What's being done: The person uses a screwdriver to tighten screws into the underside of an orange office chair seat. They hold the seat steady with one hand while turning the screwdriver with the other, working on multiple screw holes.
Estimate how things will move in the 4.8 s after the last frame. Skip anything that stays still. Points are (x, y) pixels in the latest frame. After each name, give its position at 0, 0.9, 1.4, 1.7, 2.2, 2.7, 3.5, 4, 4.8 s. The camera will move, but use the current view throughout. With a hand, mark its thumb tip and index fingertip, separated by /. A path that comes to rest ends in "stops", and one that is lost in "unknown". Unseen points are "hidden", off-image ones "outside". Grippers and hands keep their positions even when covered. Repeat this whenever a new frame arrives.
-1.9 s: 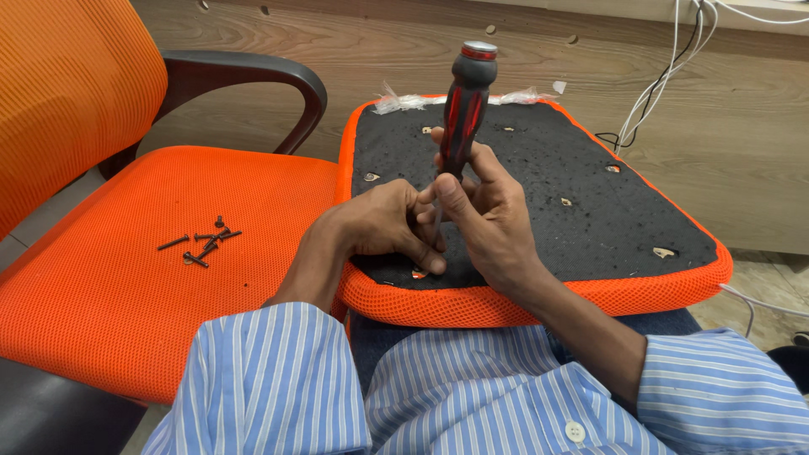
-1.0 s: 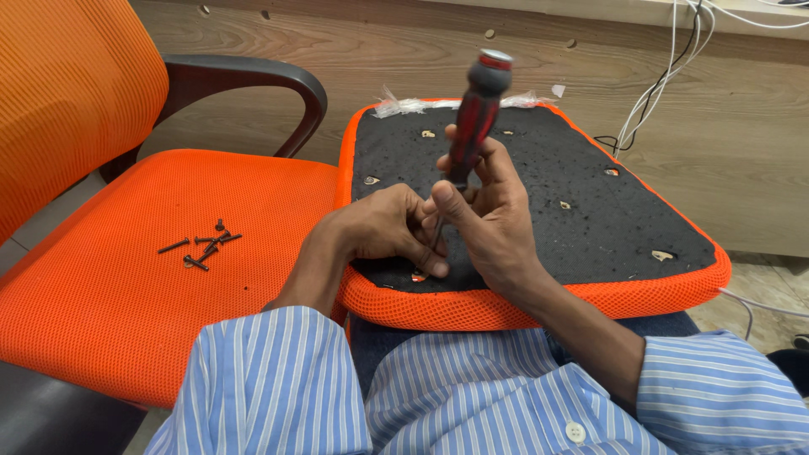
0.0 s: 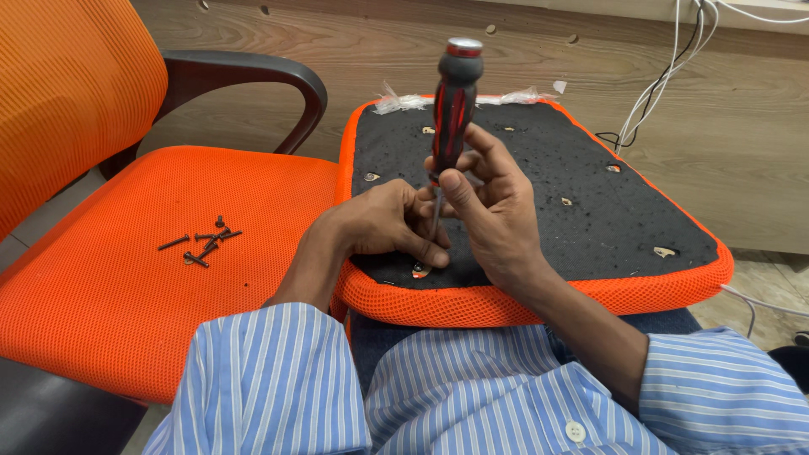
right hand: (446, 178)/(452, 124) (439, 182)/(450, 130) (461, 167)/(446, 131) (443, 179)/(450, 129) (439, 185)/(442, 136) (459, 165)/(430, 143) (466, 166)/(449, 152) (456, 170)/(433, 150) (460, 167)/(446, 138)

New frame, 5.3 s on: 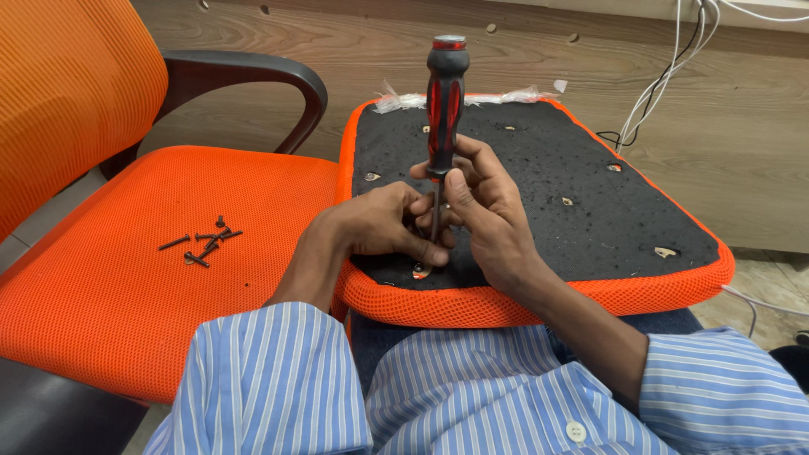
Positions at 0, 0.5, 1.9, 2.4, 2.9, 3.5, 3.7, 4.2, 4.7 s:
red and black screwdriver: (440, 145) (447, 150) (472, 154) (463, 148) (449, 147) (453, 147) (453, 146) (460, 148) (449, 146)
left hand: (438, 265)/(438, 244) (442, 272)/(426, 249) (432, 272)/(435, 247) (440, 274)/(427, 253) (442, 273)/(429, 255) (440, 271)/(425, 257) (443, 273)/(424, 251) (440, 272)/(429, 254) (443, 273)/(434, 253)
right hand: (453, 173)/(437, 140) (436, 190)/(446, 145) (442, 184)/(448, 128) (446, 176)/(449, 125) (449, 175)/(451, 127) (445, 179)/(443, 132) (444, 180)/(444, 131) (447, 181)/(443, 130) (465, 167)/(443, 140)

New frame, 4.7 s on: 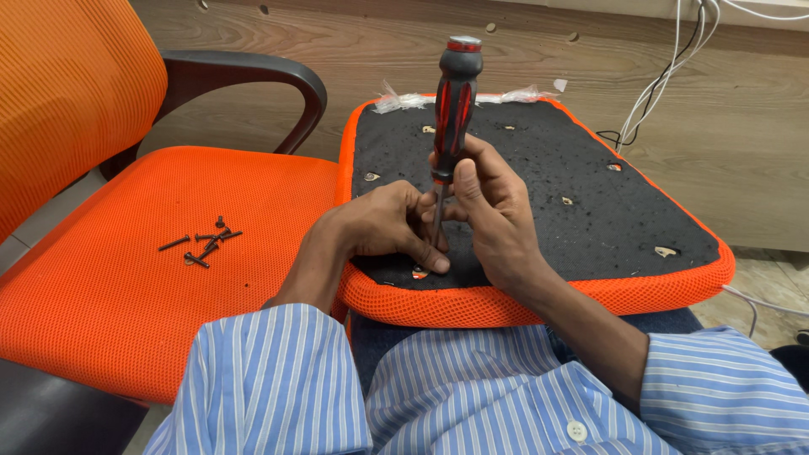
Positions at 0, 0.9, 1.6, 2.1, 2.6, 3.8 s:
red and black screwdriver: (447, 145) (449, 147) (475, 157) (474, 155) (441, 152) (440, 148)
left hand: (442, 273)/(433, 252) (441, 274)/(427, 249) (440, 278)/(423, 251) (436, 271)/(421, 250) (432, 273)/(413, 245) (439, 275)/(420, 250)
right hand: (463, 166)/(441, 140) (440, 183)/(436, 142) (431, 189)/(428, 145) (455, 168)/(437, 136) (432, 193)/(421, 156) (452, 174)/(437, 141)

